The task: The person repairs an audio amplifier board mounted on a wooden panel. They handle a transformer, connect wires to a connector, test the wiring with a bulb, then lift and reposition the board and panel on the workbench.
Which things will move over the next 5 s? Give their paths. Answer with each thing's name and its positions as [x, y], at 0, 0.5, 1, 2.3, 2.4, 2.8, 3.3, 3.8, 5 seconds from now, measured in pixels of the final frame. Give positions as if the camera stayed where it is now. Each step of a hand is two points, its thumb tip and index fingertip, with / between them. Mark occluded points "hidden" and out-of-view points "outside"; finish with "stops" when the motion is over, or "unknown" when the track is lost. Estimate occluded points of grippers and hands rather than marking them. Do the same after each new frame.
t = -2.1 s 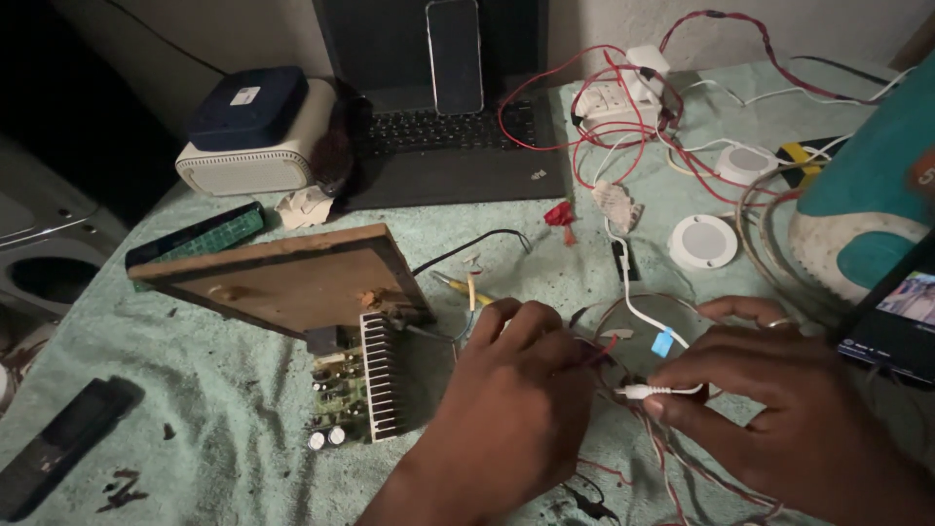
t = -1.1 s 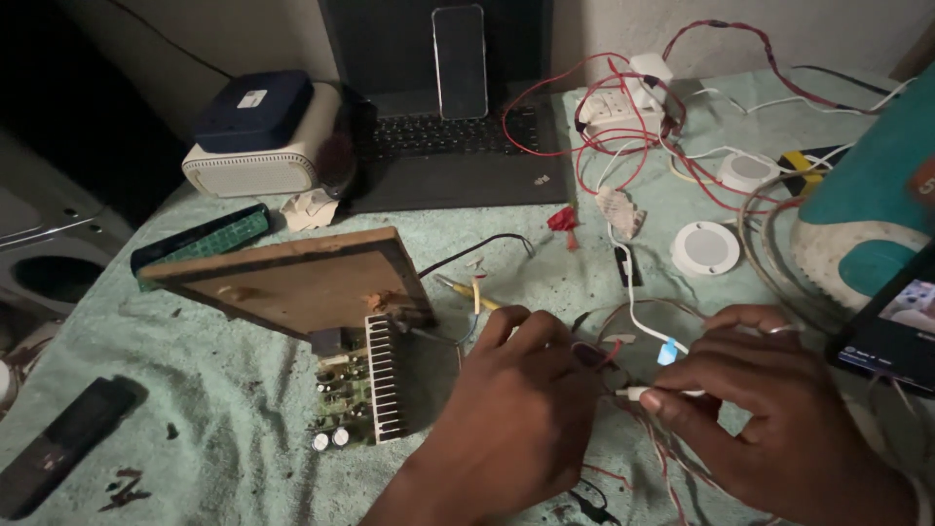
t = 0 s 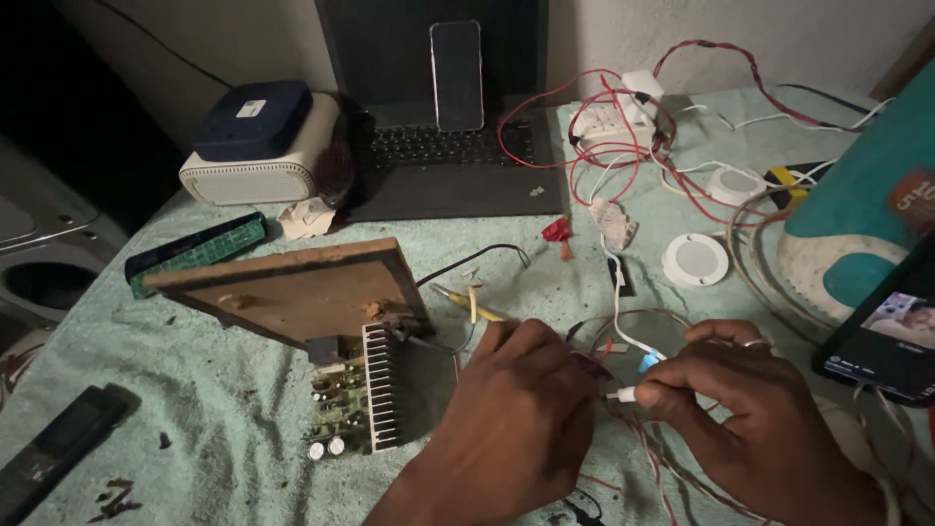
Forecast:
white cable with plug and blue tag: [628, 394] [629, 397] [627, 387] [626, 372] [628, 376] [630, 376] [630, 378] [625, 381] [624, 383]
left hand: [581, 418]/[592, 399] [587, 418]/[587, 404] [581, 412]/[595, 395] [557, 408]/[575, 377] [562, 398]/[577, 376] [566, 414]/[580, 380] [566, 423]/[579, 386] [569, 417]/[575, 389] [576, 385]/[568, 345]
right hand: [641, 398]/[655, 392] [642, 381]/[684, 406] [642, 378]/[652, 413] [644, 380]/[644, 387] [645, 386]/[646, 386] [636, 393]/[646, 375] [636, 397]/[642, 372] [635, 403]/[636, 374] [630, 384]/[649, 391]

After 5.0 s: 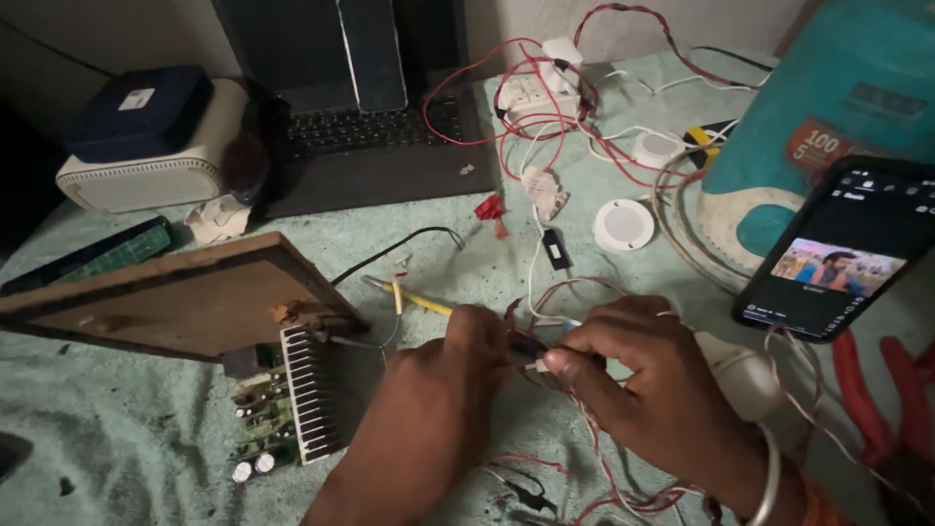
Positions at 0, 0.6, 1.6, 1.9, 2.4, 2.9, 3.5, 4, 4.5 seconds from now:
white cable with plug and blue tag: [545, 362] [544, 366] [538, 367] [536, 368] [538, 368] [537, 367] [539, 368] [563, 375] [728, 287]
left hand: [500, 370]/[489, 330] [488, 385]/[505, 354] [490, 389]/[504, 354] [487, 391]/[503, 358] [485, 388]/[508, 352] [483, 399]/[504, 364] [480, 404]/[498, 367] [472, 385]/[483, 344] [460, 369]/[465, 316]
right hand: [550, 363]/[570, 367] [549, 372]/[567, 366] [543, 378]/[557, 367] [544, 380]/[557, 367] [545, 380]/[558, 367] [548, 378]/[559, 368] [549, 377]/[559, 367] [579, 385]/[578, 364] [744, 308]/[707, 318]

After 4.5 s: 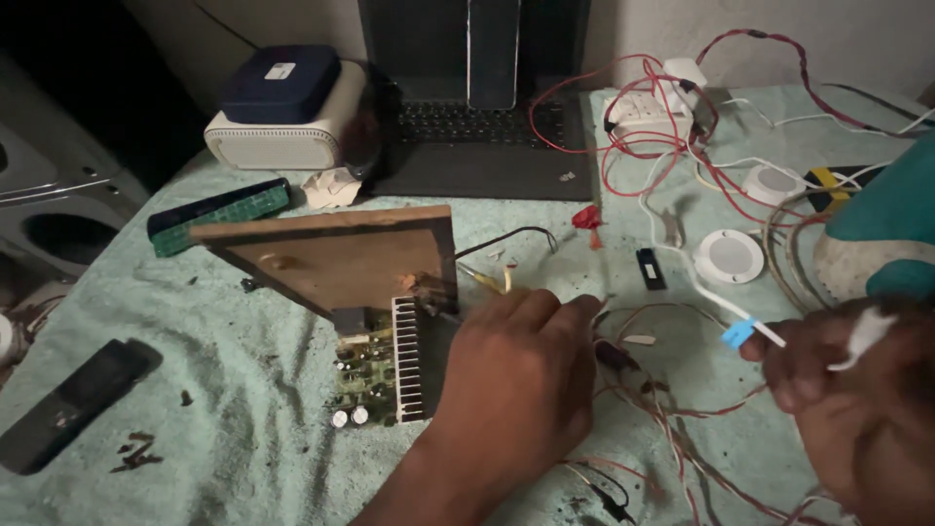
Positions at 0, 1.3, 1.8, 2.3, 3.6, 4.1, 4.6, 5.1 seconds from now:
white cable with plug and blue tag: [868, 332] [841, 312] [804, 343] [789, 345] [580, 281] [572, 312] [575, 332] [575, 337]
grey cable with cream and red wire ends: [456, 320] [456, 320] [456, 320] [456, 320] [477, 307] [480, 320] [479, 311] [478, 310]
right hand: [885, 357]/[836, 360] [884, 323]/[816, 346] [816, 383]/[791, 344] [800, 355]/[773, 382] [591, 293]/[590, 275] [591, 321]/[587, 303] [595, 341]/[589, 322] [596, 346]/[587, 328]

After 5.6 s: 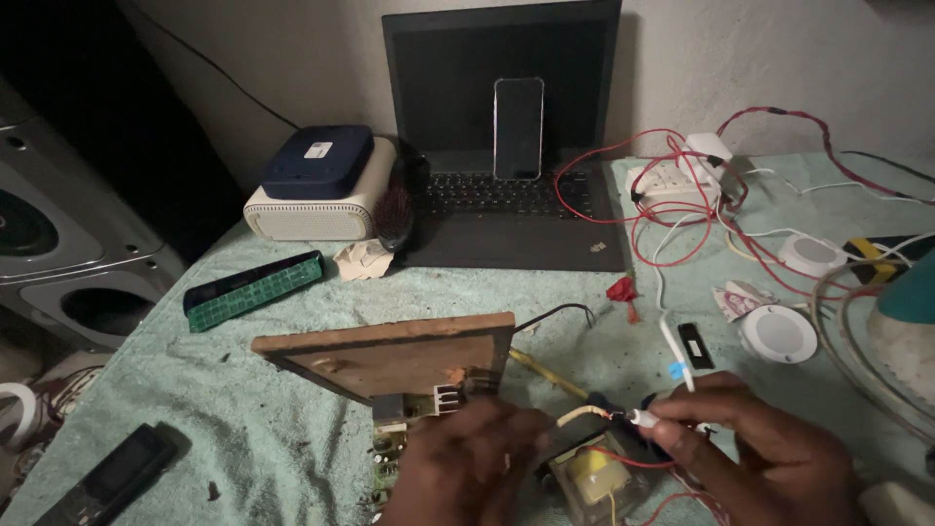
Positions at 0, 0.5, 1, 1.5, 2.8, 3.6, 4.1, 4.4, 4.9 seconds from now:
white cable with plug and blue tag: [644, 419] [642, 420] [629, 443] [618, 458] [614, 456] [644, 455] [674, 433] [664, 440] [659, 447]
grey cable with cream and red wire ends: [555, 424] [555, 418] [564, 434] [567, 441] [569, 434] stops
left hand: [535, 442]/[539, 433] [525, 440]/[539, 402] [551, 455]/[551, 433] [553, 475]/[555, 432] [549, 464]/[549, 431] [547, 493]/[549, 440] [547, 485]/[548, 446] [545, 482]/[547, 438] [553, 459]/[552, 455]
right hand: [664, 441]/[658, 416] [665, 438]/[668, 410] [647, 451]/[657, 431] [640, 480]/[646, 458] [639, 486]/[640, 462] [677, 482]/[672, 454] [709, 453]/[696, 443] [688, 466]/[683, 444] [694, 479]/[680, 450]

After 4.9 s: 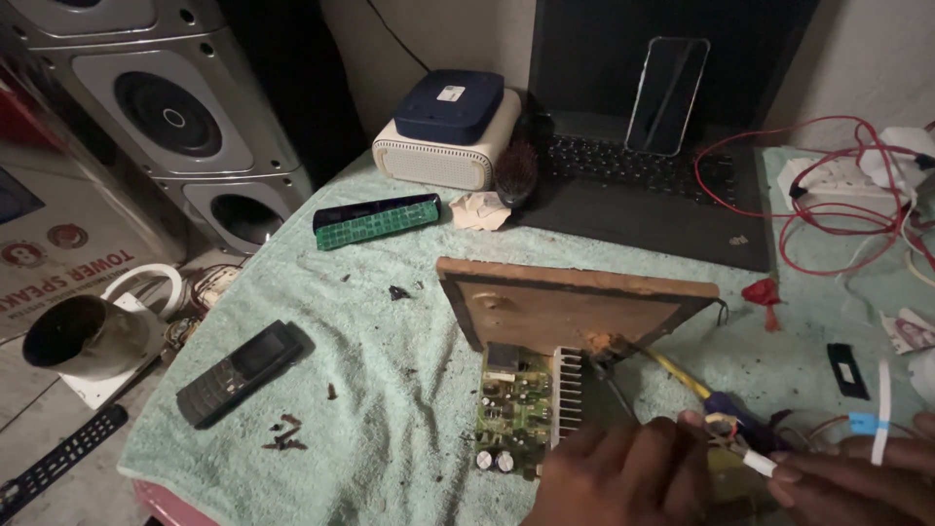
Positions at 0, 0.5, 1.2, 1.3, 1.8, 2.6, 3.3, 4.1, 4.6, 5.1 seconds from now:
white cable with plug and blue tag: [760, 463] [761, 470] [799, 481] [778, 477] [750, 482] [777, 481] [795, 473] [796, 477] [780, 483] [774, 494]
grey cable with cream and red wire ends: [704, 419] [710, 425] [706, 436] [699, 434] [668, 456] [684, 468] [667, 453] stops
left hand: [688, 442]/[688, 438] [686, 442]/[686, 451] [692, 469]/[709, 434] [678, 468]/[707, 433] [658, 472]/[668, 450] [648, 524]/outside unknown
right hand: [796, 507]/[788, 472] [790, 514]/[789, 486] [815, 518]/[838, 512] [808, 522]/[823, 512] outside/[788, 505] [819, 509]/[819, 504] [838, 507]/[835, 494] [837, 511]/[837, 497] [808, 509]/[818, 499] [800, 518]/[811, 510]

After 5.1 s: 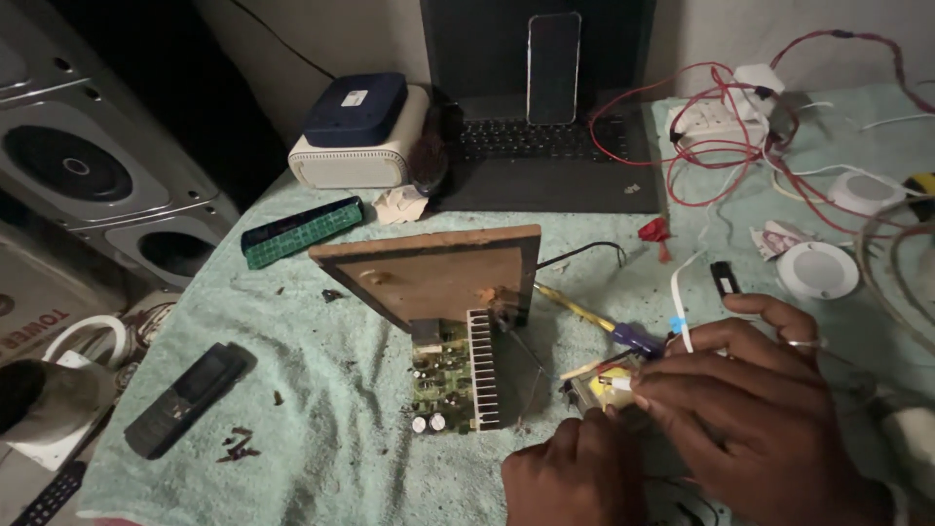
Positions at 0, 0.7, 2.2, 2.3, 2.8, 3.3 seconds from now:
left hand: [616, 421]/[602, 434] [623, 444]/[611, 436] [625, 455]/[606, 442] [627, 462]/[606, 444] [632, 453]/[607, 446] outside
right hand: [644, 397]/[647, 387] [644, 399]/[644, 388] [646, 400]/[648, 388] [646, 401]/[648, 390] [656, 399]/[653, 386] [658, 390]/[657, 367]

